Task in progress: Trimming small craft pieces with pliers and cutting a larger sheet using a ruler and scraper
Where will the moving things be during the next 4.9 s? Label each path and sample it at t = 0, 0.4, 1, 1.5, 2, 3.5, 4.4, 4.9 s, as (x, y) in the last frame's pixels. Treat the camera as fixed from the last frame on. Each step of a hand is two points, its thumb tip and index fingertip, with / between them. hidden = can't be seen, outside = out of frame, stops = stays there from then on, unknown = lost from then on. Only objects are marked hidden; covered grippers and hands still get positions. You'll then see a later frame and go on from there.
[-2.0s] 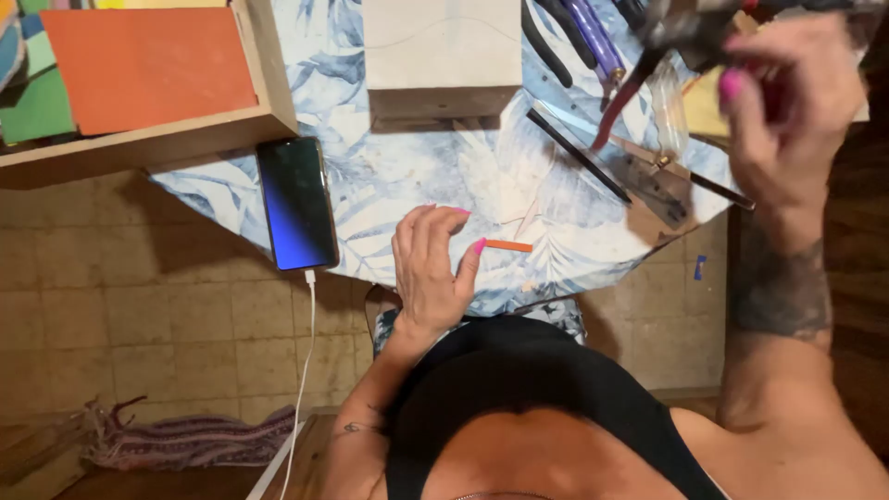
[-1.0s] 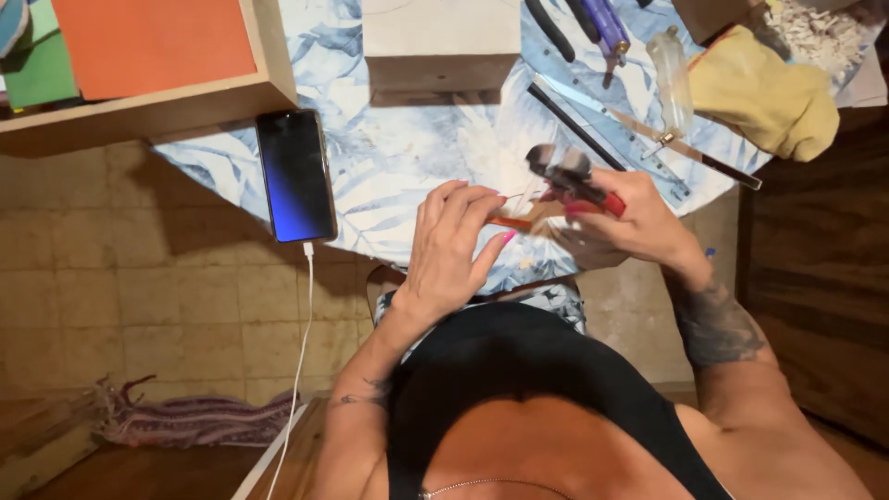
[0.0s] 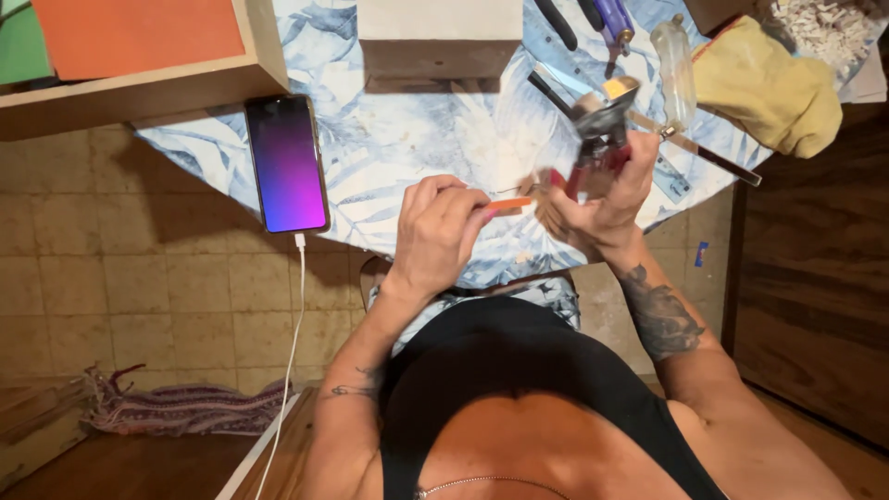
red-handled nipper pliers: (597, 139) (609, 145) (601, 146) (567, 148) (552, 153) (551, 158) stops
small orange strip: (508, 204) (502, 177) (489, 163) (465, 158) (458, 161) stops
left hand: (493, 207)/(484, 204) (485, 187)/(478, 176) (494, 178)/(488, 164) (467, 161)/(455, 141) (466, 167)/(455, 153) (469, 163)/(460, 153) stops
right hand: (549, 169)/(610, 136) (571, 172)/(596, 125) (567, 173)/(578, 141) (592, 175)/(575, 137) (576, 172)/(557, 155) (585, 179)/(552, 153) stops

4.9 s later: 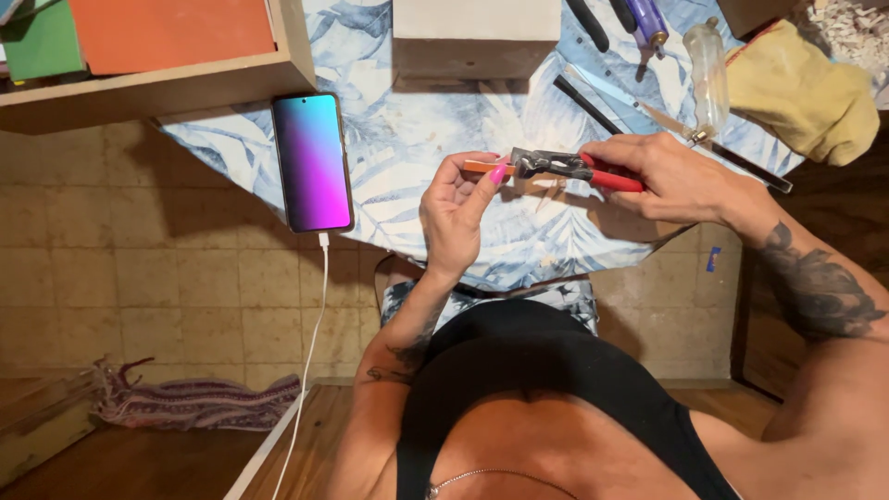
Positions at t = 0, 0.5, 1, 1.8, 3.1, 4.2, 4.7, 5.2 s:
red-handled nipper pliers: (574, 167) (572, 167) (573, 169) (574, 168) (575, 172) (650, 146) (634, 153) (578, 154)
small orange strip: (488, 167) (487, 168) (487, 167) (487, 167) (490, 167) (471, 148) stops
left hand: (497, 172)/(493, 159) (497, 172)/(493, 161) (498, 172)/(494, 161) (492, 169)/(496, 161) (496, 168)/(497, 160) (567, 217)/(534, 190) (532, 182)/(523, 190) (544, 185)/(533, 186)
right hand: (614, 192)/(575, 158) (611, 193)/(572, 162) (609, 193)/(575, 167) (616, 194)/(577, 165) (612, 189)/(577, 171) (638, 188)/(627, 163) (626, 196)/(620, 169) (564, 201)/(571, 160)

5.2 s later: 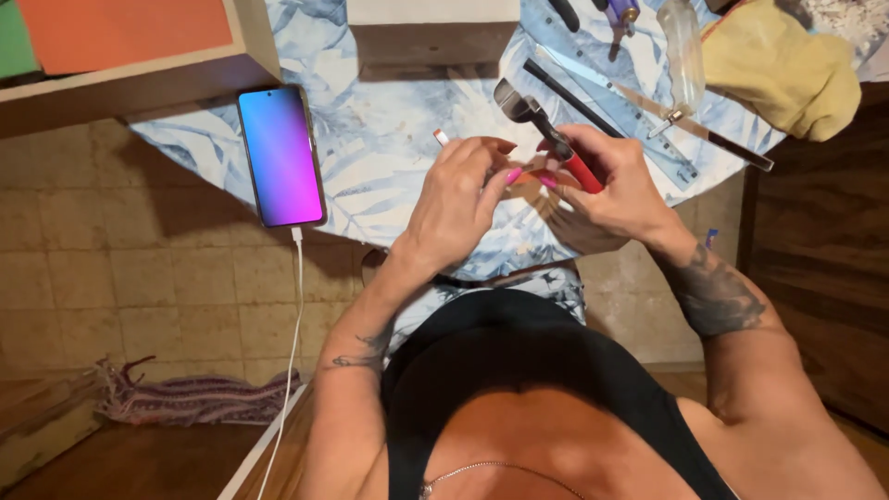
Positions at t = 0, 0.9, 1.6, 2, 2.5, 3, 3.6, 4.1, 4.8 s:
red-handled nipper pliers: (550, 136) (582, 140) (569, 152) (568, 150) (568, 154) (560, 154) (564, 149) (561, 140) (565, 141)
small orange strip: (522, 168) (481, 152) (482, 151) (478, 153) (477, 153) (471, 154) (475, 145) (474, 131) (478, 134)
left hand: (515, 169)/(506, 171) (478, 154)/(469, 150) (478, 154)/(470, 149) (473, 154)/(464, 151) (475, 153)/(465, 150) (468, 155)/(462, 151) (472, 142)/(465, 134) (475, 129)/(469, 121) (478, 130)/(475, 123)
right hand: (538, 184)/(544, 143) (602, 171)/(588, 130) (613, 173)/(573, 135) (612, 176)/(571, 136) (609, 179)/(574, 135) (606, 181)/(563, 137) (590, 177)/(565, 136) (586, 167)/(559, 126) (594, 165)/(566, 126)

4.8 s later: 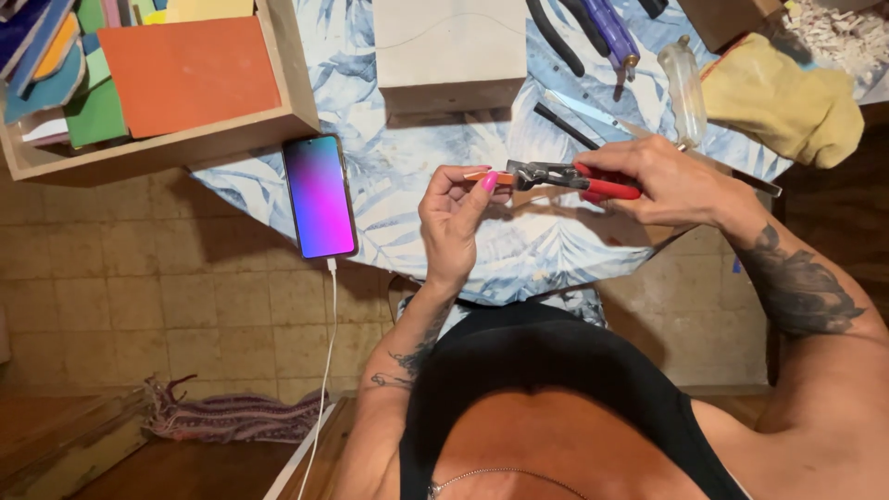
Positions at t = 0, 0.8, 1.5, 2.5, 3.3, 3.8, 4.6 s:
red-handled nipper pliers: (571, 179) (570, 178) (584, 153) (573, 172) (573, 180) stops
small orange strip: (489, 178) (487, 176) (488, 168) (500, 184) (503, 189) stops
left hand: (489, 175)/(487, 168) (484, 174)/(483, 168) (496, 179)/(493, 146) (500, 186)/(498, 179) (497, 188)/(499, 183) (498, 196)/(500, 190) (492, 191)/(497, 187)
right hand: (598, 200)/(571, 166) (602, 205)/(572, 173) (603, 178)/(589, 146) (600, 196)/(574, 161) (603, 199)/(572, 169) (613, 198)/(575, 168) (617, 190)/(578, 182)

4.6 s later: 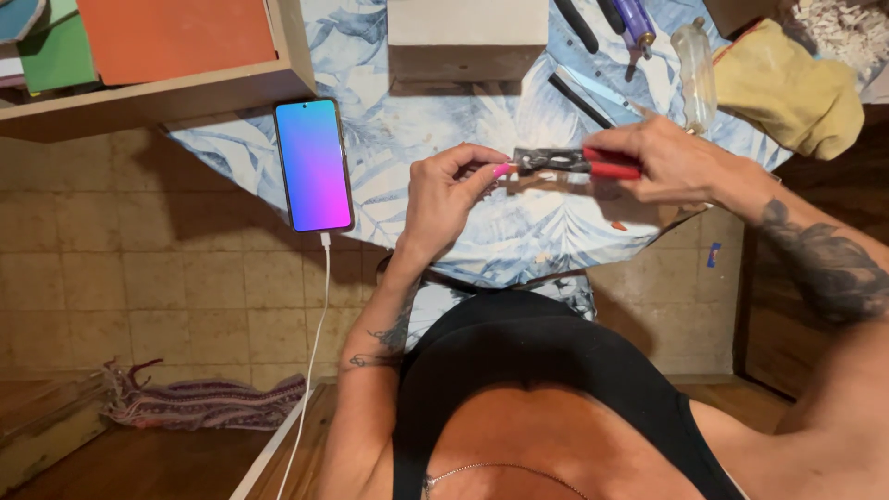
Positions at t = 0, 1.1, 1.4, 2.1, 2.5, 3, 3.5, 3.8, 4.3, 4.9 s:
red-handled nipper pliers: (578, 161) (670, 179) (602, 203) (582, 171) (627, 148) (598, 157) (585, 162) (590, 164) (593, 168) (590, 171)
small orange strip: (507, 168) (478, 168) (478, 168) hidden hidden hidden hidden hidden hidden hidden
small orange strip: (533, 183) (533, 183) (533, 183) (533, 183) (538, 179) (512, 164) (504, 167) (508, 170) stops
left hand: (502, 166)/(507, 162) (555, 272)/(540, 234) (549, 255)/(538, 254) (538, 199)/(530, 181) (534, 181)/(530, 175) (509, 166)/(510, 164) (511, 167)/(511, 168) (519, 168)/(516, 175) (527, 170)/(522, 178) (521, 171)/(517, 183)
right hand: (622, 173)/(582, 164) (645, 220)/(652, 193) (609, 233)/(622, 202) (594, 199)/(603, 173) (620, 184)/(634, 154) (630, 185)/(608, 153) (619, 182)/(585, 148) (622, 179)/(593, 145) (628, 185)/(599, 154) (631, 184)/(606, 168)

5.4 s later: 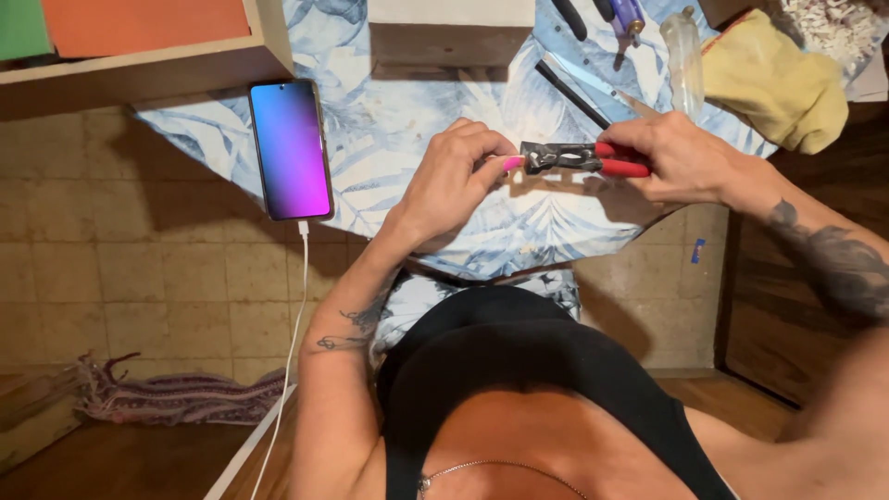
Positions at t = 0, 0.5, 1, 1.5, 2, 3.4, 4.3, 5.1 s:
red-handled nipper pliers: (586, 158) (598, 152) (581, 152) (570, 153) (571, 158) (573, 156) (623, 143) (591, 188)
small orange strip: hidden hidden hidden hidden hidden hidden (458, 142) (435, 113)
small orange strip: (507, 160) (511, 153) (485, 150) (488, 155) (489, 158) (492, 156) (452, 173) (452, 173)
left hand: (517, 156)/(515, 166) (516, 154)/(524, 152) (488, 153)/(486, 137) (493, 155)/(488, 147) (492, 157)/(487, 149) (502, 154)/(494, 148) (469, 176)/(446, 134) (572, 294)/(534, 146)
right hand: (621, 169)/(609, 164) (634, 177)/(609, 149) (615, 175)/(592, 150) (605, 179)/(582, 141) (609, 185)/(579, 148) (604, 173)/(593, 166) (622, 178)/(623, 151) (553, 241)/(596, 162)

